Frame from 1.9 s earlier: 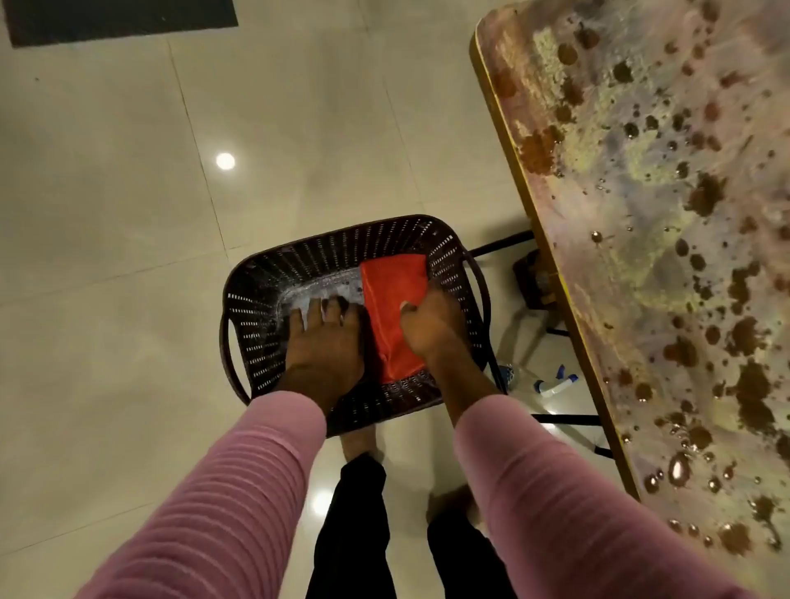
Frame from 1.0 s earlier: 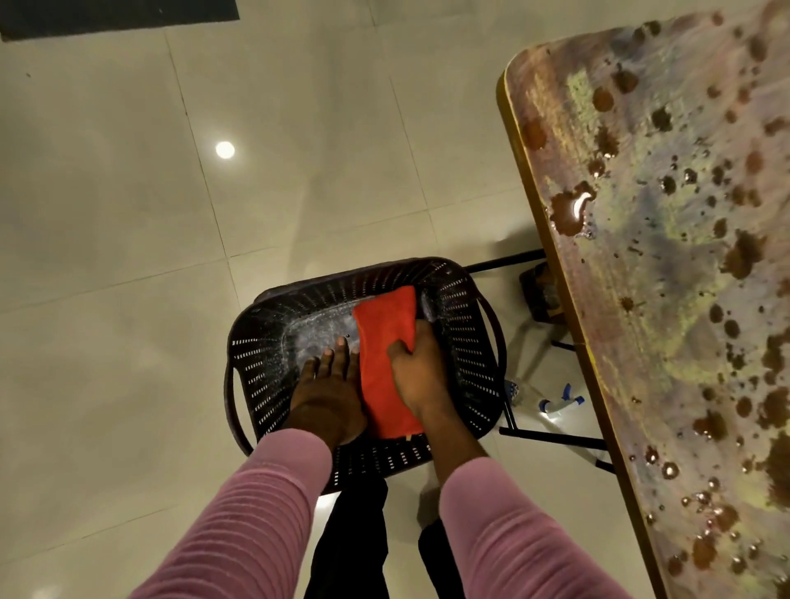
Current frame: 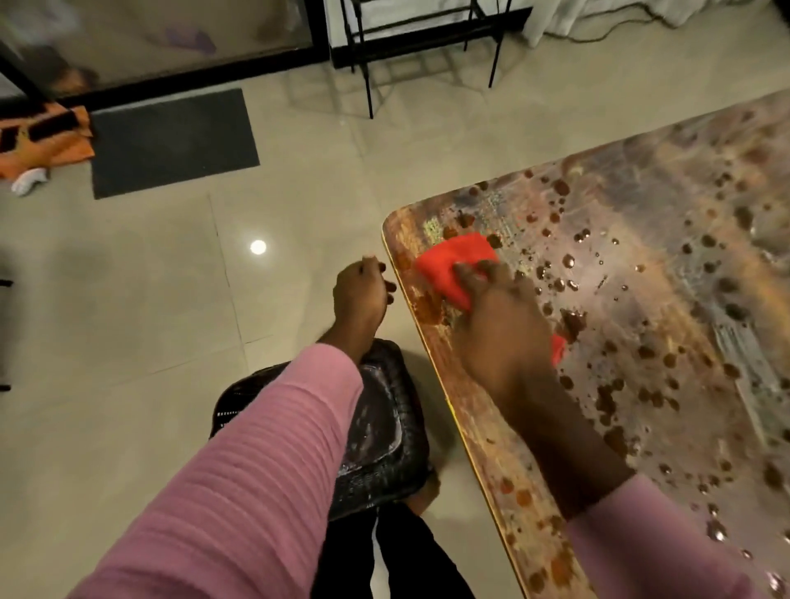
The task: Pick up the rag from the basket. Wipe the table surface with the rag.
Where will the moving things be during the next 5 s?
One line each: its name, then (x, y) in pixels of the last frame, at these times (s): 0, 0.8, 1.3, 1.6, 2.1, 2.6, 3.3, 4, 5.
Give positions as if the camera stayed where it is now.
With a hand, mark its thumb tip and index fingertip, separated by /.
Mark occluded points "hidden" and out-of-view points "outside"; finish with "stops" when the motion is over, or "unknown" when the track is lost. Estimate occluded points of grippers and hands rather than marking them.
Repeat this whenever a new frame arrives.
red rag: (481, 290) (443, 301) (453, 255) (418, 258) (439, 265) (483, 316) (517, 403) (515, 433) (515, 513)
left hand: (370, 255)/(391, 271) (397, 213)/(418, 222) (397, 218)/(421, 225) (397, 220)/(428, 226) (394, 237)/(423, 243) (376, 224)/(377, 224) (393, 269)/(367, 268) (397, 266)/(368, 259) (404, 266)/(370, 255)
right hand: (463, 311)/(461, 255) (419, 297)/(410, 257) (441, 235)/(432, 209) (401, 238)/(387, 217) (431, 249)/(414, 224) (469, 291)/(462, 266) (496, 383)/(484, 354) (492, 414)/(471, 380) (503, 487)/(479, 447)

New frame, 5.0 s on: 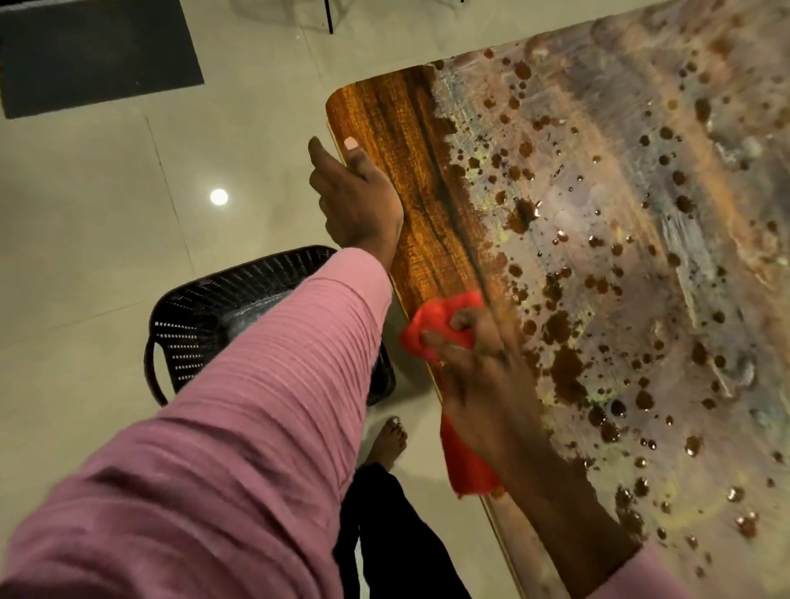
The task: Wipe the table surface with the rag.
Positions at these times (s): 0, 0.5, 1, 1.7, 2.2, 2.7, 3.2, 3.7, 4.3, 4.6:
red rag: (459, 389) (474, 436) (509, 434) (534, 449) (560, 497) (585, 547) outside outside outside outside
left hand: (348, 144)/(313, 138) (383, 242)/(350, 225) (390, 254)/(345, 236) (387, 294)/(336, 279) (407, 299)/(348, 281) (462, 406)/(399, 382) (458, 427)/(401, 399) (457, 429)/(398, 405) (471, 434)/(416, 406) (504, 508)/(445, 478)
right hand: (450, 368)/(427, 330) (454, 416)/(430, 389) (493, 413)/(462, 388) (506, 470)/(474, 470) (531, 532)/(500, 534) (554, 583)/(518, 584) outside outside outside outside

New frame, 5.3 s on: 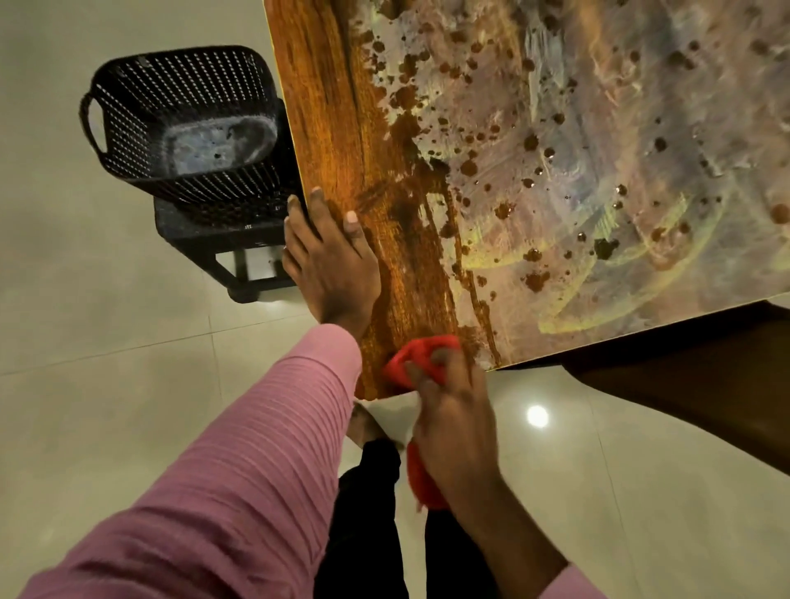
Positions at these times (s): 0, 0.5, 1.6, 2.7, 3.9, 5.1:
red rag: (432, 414) (476, 375) (482, 286) (429, 220) (411, 170) (441, 89)
left hand: (343, 215)/(309, 195) (345, 217)/(312, 199) (339, 221)/(309, 202) (346, 225)/(316, 206) (293, 103)/(264, 101) (285, 86)/(251, 86)
right hand: (410, 401)/(407, 363) (475, 359)/(469, 318) (470, 268)/(473, 228) (421, 194)/(422, 170) (400, 153)/(394, 127) (444, 48)/(445, 33)

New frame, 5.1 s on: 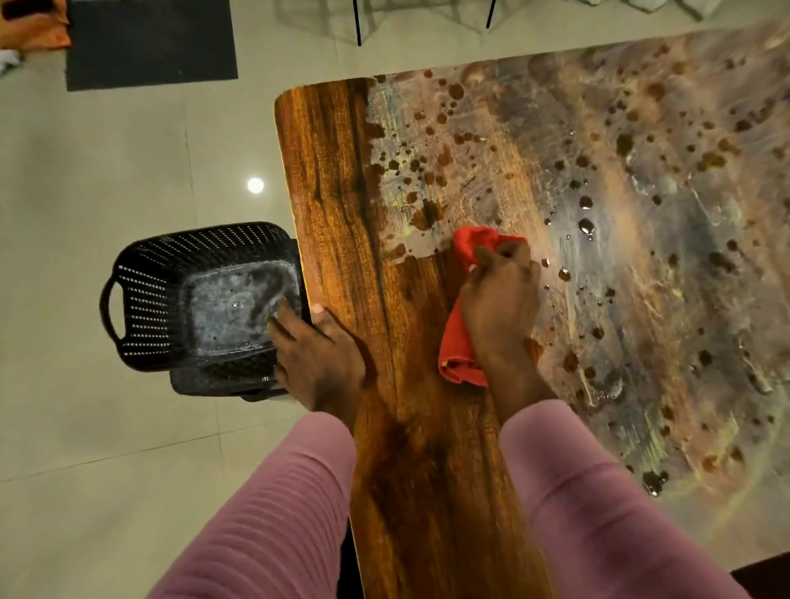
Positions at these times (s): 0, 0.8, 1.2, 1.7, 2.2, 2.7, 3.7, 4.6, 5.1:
red rag: (475, 306) (401, 281) (405, 248) (402, 210) (408, 177) (404, 148) (446, 111) (527, 121) (529, 132)
left hand: (314, 309)/(279, 301) (305, 229)/(274, 221) (307, 231)/(277, 222) (305, 228)/(277, 221) (308, 229)/(276, 218) (325, 161)/(290, 142) (352, 164)/(327, 142) (443, 181)/(429, 149) (451, 184)/(435, 146)
right hand: (480, 270)/(479, 249) (389, 247)/(383, 229) (390, 215)/(387, 191) (390, 177)/(388, 153) (409, 134)/(404, 124) (404, 103)/(401, 95) (444, 69)/(452, 58) (540, 88)/(534, 84) (540, 100)/(533, 87)

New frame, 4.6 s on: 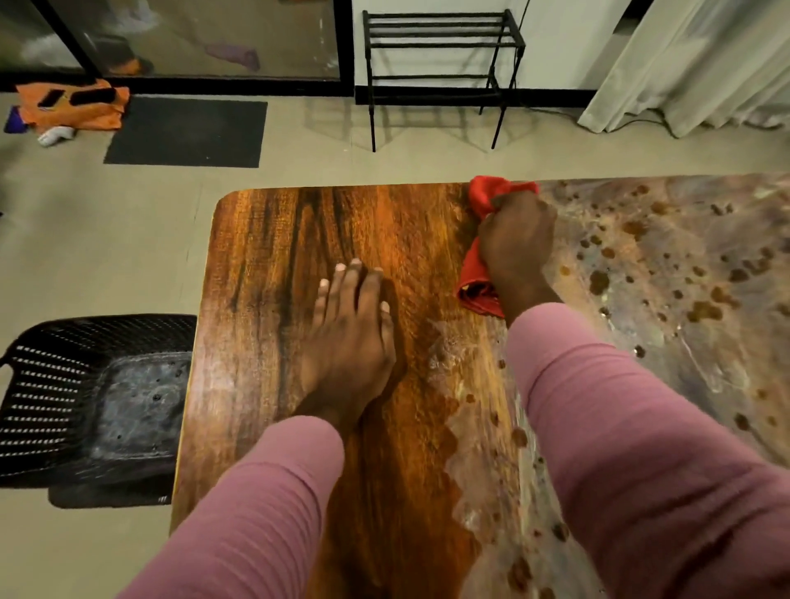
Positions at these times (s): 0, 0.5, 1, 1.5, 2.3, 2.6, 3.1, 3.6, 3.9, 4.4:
red rag: (491, 245) (493, 256) (466, 242) (448, 292) (482, 368) (497, 390) (508, 445) (509, 516) (471, 584) outside
left hand: (379, 303)/(371, 265) (387, 308)/(376, 263) (386, 307)/(376, 263) (384, 307)/(375, 262) (382, 313)/(371, 264) (383, 313)/(374, 262) (382, 313)/(375, 263) (383, 315)/(377, 269) (378, 492)/(371, 431) (389, 518)/(384, 450)
right hand: (503, 214)/(499, 209) (504, 226)/(497, 211) (455, 212)/(449, 194) (439, 263)/(425, 242) (481, 335)/(473, 309) (491, 360)/(483, 334) (505, 409)/(495, 379) (510, 476)/(498, 441) (462, 552)/(444, 512) outside/(473, 583)

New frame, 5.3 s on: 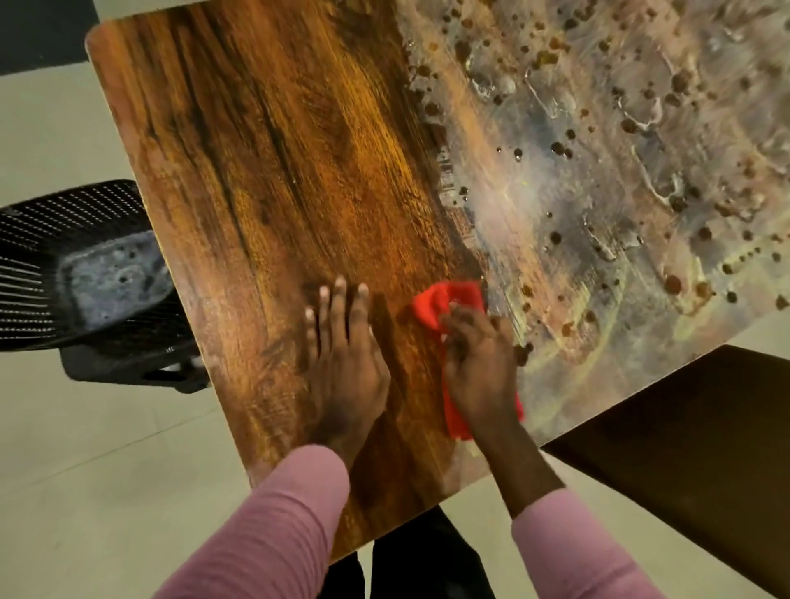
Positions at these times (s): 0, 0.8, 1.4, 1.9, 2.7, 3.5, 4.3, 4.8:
red rag: (463, 356) (495, 423) (530, 469) (577, 441) (536, 413) (517, 353) (538, 275) (517, 236)
left hand: (363, 328)/(355, 287) (367, 351)/(354, 303) (367, 347)/(355, 302) (370, 347)/(356, 303) (369, 346)/(353, 303) (380, 334)/(356, 300) (417, 236)/(394, 201) (415, 236)/(389, 204)
right hand: (454, 335)/(440, 315) (490, 416)/(473, 380) (524, 463)/(514, 422) (574, 433)/(570, 398) (526, 406)/(508, 379) (498, 347)/(486, 320) (538, 256)/(532, 235) (518, 213)/(515, 195)

